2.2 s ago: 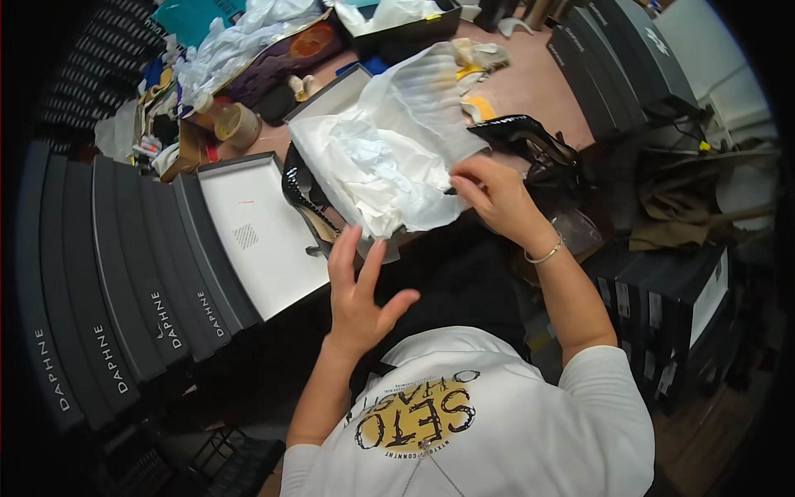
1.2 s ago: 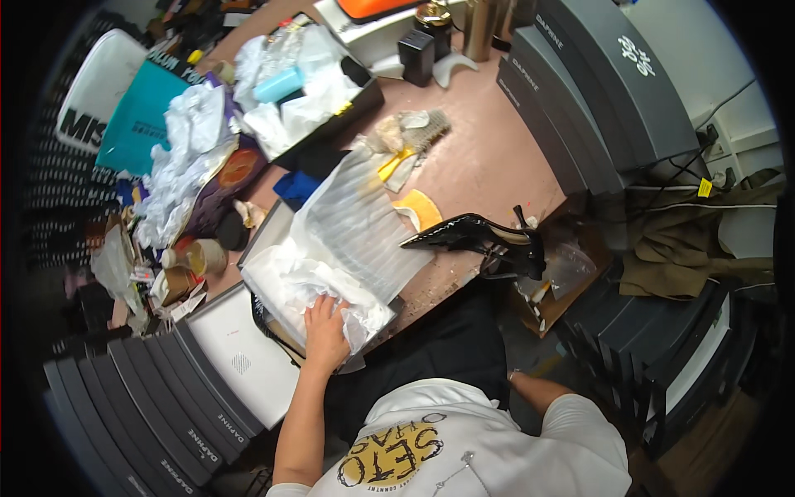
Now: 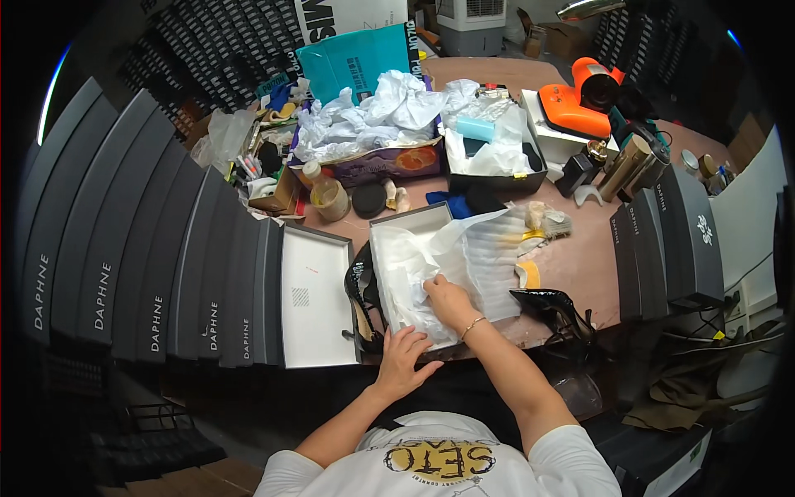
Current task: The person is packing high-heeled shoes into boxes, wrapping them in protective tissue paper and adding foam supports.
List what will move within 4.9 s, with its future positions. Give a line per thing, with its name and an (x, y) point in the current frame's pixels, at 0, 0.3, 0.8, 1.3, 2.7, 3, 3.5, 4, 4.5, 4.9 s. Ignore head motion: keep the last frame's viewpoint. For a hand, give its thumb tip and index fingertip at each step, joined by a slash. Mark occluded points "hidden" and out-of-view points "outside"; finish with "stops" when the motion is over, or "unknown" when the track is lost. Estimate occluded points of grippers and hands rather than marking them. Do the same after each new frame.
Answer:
black patent high-heeled shoe: (555, 313) (555, 313) (555, 313) (555, 313) (400, 359) (408, 367) (423, 366) (375, 346) (391, 341) (396, 344)
black polishing cloth: (484, 200) (484, 200) (484, 200) (484, 200) (484, 200) (484, 200) (484, 200) (484, 200) (462, 173) (375, 200)
open grey shoe box with paper lining: (420, 273) (430, 274) (435, 271) (435, 272) (432, 285) stops
left hand: (437, 365)/(428, 342) (446, 354)/(445, 337) (445, 342)/(443, 333) (446, 344)/(442, 336) (394, 346)/(389, 325) (414, 358)/(400, 334) (421, 360)/(398, 330) (343, 305)/(399, 303) (354, 308)/(409, 302) (358, 308)/(412, 302)
right hand: (432, 297)/(431, 293) (434, 299)/(433, 288) (494, 357)/(495, 345) (485, 360)/(486, 348) (417, 376)/(427, 324) (413, 359)/(416, 315) (428, 364)/(433, 322) (464, 239)/(466, 224) (468, 193)/(467, 168) (377, 196)/(373, 192)

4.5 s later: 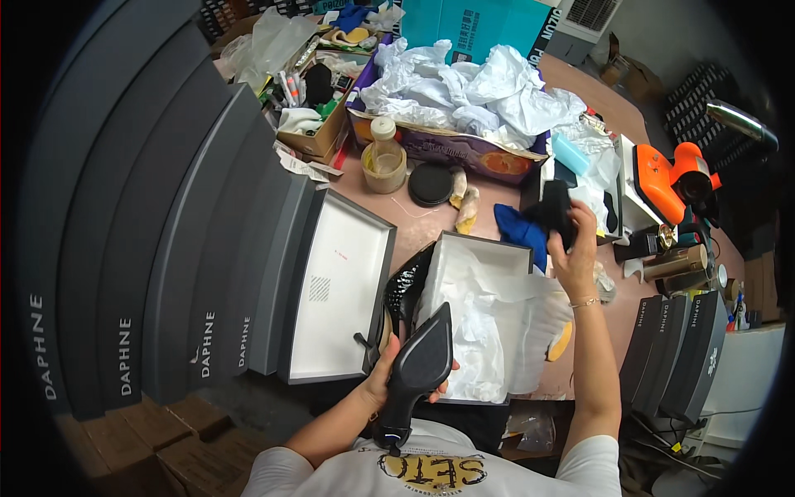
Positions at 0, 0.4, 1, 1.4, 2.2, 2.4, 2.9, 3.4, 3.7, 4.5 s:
black patent high-heeled shoe: (415, 373) (418, 375) (398, 424) (389, 434) (392, 393) (378, 370) (374, 359) (467, 334) (479, 312) (479, 312)
black patent high-heeled shoe: (404, 296) (404, 296) (404, 296) (404, 296) (404, 296) (404, 296) (404, 296) (397, 294) (393, 293) (370, 378)
black polishing cloth: (555, 211) (432, 185) (426, 378) (405, 384) (390, 387) (404, 414) (446, 416) (525, 390) (511, 374) (434, 191)
left hand: (387, 333)/(449, 335) (393, 332)/(449, 334) (391, 383)/(428, 400) (379, 397)/(424, 409) (371, 331)/(410, 344) (346, 309)/(397, 331) (330, 304)/(393, 312) (439, 289)/(434, 269) (386, 294)/(366, 255) (381, 377)/(402, 402)
right hand: (550, 234)/(564, 209) (436, 181)/(432, 175) (415, 402)/(420, 402) (408, 399)/(412, 398) (404, 408)/(390, 403) (412, 430)/(401, 423) (444, 429)/(438, 418) (517, 395)/(522, 379) (521, 377)/(526, 358) (442, 187)/(435, 177)

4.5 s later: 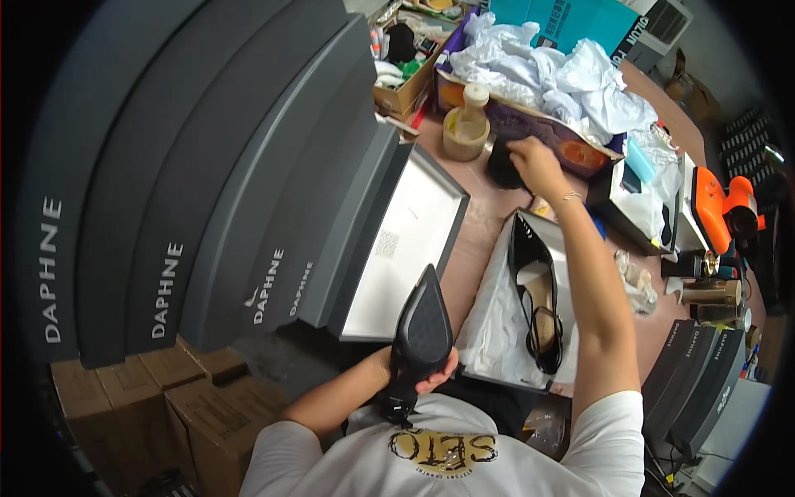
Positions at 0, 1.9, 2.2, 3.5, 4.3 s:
black patent high-heeled shoe: (419, 344) (406, 419) (437, 417) (465, 394) (486, 392)
black polishing cloth: (504, 165) (463, 365) (438, 372) (453, 314) (624, 301)
left hand: (431, 345)/(446, 373) (432, 366)/(468, 368) (428, 364)/(473, 372) (430, 281)/(481, 301) (452, 276)/(473, 267)
right hand: (513, 162)/(506, 151) (453, 388)/(455, 388) (449, 401)/(452, 400) (453, 386)/(453, 376) (618, 343)/(654, 324)

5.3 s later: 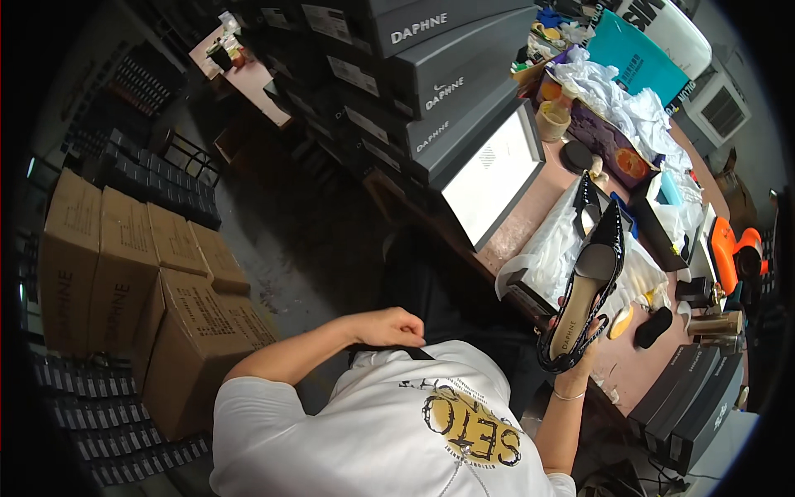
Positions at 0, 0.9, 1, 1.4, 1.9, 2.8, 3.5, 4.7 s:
black patent high-heeled shoe: (588, 286) (540, 237) (544, 234) (542, 230) (495, 296) (532, 294) (530, 305) (559, 280)
left hand: (424, 346)/(413, 348) (481, 329)/(473, 325) (480, 327)/(473, 325) (477, 323)/(469, 323) (487, 337)/(504, 321) (529, 277)/(529, 280) (520, 301)/(523, 298) (539, 311)/(541, 263)
right hand: (599, 316)/(582, 291) (573, 258)/(540, 240) (574, 252)/(540, 238) (575, 251)/(536, 239) (527, 361)/(518, 336) (483, 381)/(472, 373) (535, 345)/(528, 345) (553, 302)/(587, 279)

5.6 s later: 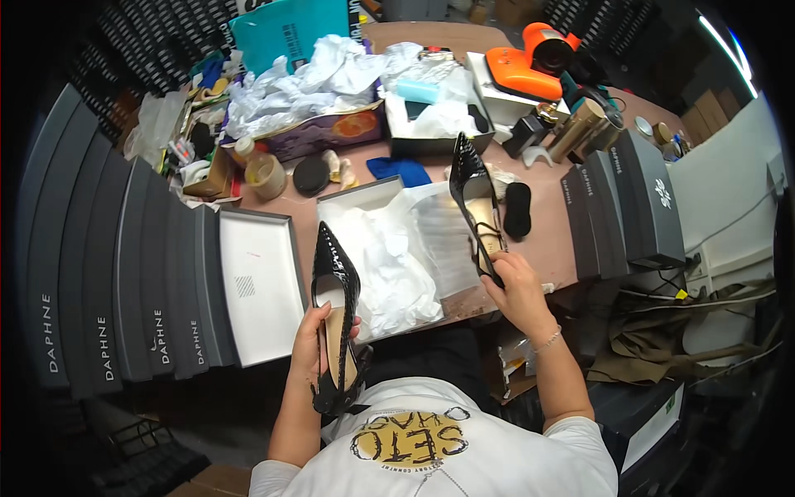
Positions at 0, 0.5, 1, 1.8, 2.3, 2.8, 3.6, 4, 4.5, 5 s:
black patent high-heeled shoe: (478, 209) (496, 236) stops
black patent high-heeled shoe: (334, 317) (339, 342) (399, 400) (399, 400) (399, 400) (385, 397) (380, 388) (375, 388) (371, 385) (354, 378)
bluish-white tissue paper sheet: (391, 276) (383, 268) (365, 294) (360, 345) (363, 355) (372, 352) (370, 354) (372, 360) (384, 349) (368, 334)
left hand: (328, 305)/(339, 298) (330, 333)/(324, 312) (378, 363)/(392, 349) (333, 353)/(352, 342) (312, 350)/(320, 344) (373, 393)/(380, 350) (378, 380)/(386, 364) (372, 377)/(379, 347) (369, 375)/(371, 342) (344, 342)/(350, 312)
right hand: (486, 279)/(495, 269) (391, 260)/(389, 229) (376, 289)/(383, 284) (386, 356)/(376, 310) (396, 360)/(404, 353) (415, 362)/(403, 351) (416, 342)/(410, 332) (409, 335)/(403, 331) (408, 324)/(402, 322) (390, 353)/(369, 348)

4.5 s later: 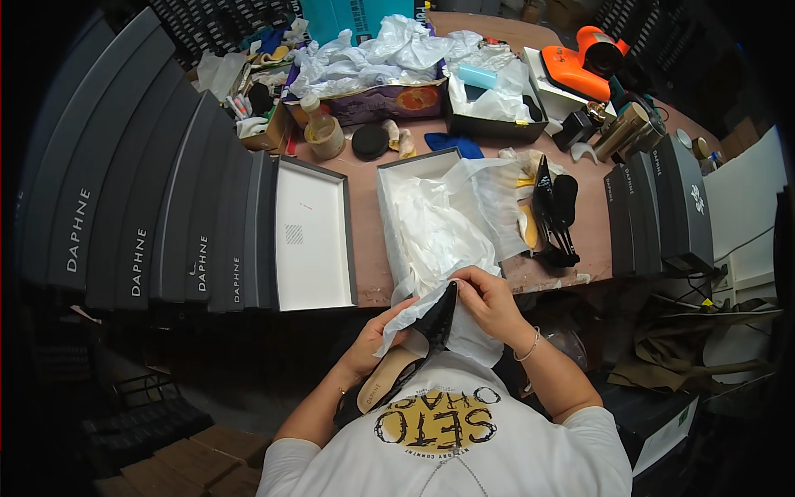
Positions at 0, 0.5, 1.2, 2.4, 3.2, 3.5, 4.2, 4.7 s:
black patent high-heeled shoe: (407, 348) (392, 339) (385, 328) (392, 319) (394, 338) (391, 329) (379, 322) (371, 321)
bluish-white tissue paper sheet: (429, 311) (415, 294) (415, 276) (402, 245) (381, 268) (369, 271) (363, 262) (356, 263)
open grey shoe box with paper lining: (436, 224) (436, 224) (436, 224) (436, 224) (436, 224) (436, 224) (436, 224) (397, 235)
left hand: (412, 333)/(418, 301) (390, 298)/(402, 268) (385, 299)/(382, 264) (373, 295)/(356, 267) (381, 296)/(367, 259) (369, 293)/(356, 265) (360, 288)/(357, 253) (362, 280)/(349, 253)
right hand: (459, 284)/(452, 283) (438, 311)/(420, 300) (442, 266)/(446, 245) (420, 204)/(421, 203) (381, 329)/(378, 323) (427, 276)/(425, 255) (393, 285)/(393, 230) (431, 269)/(439, 239)

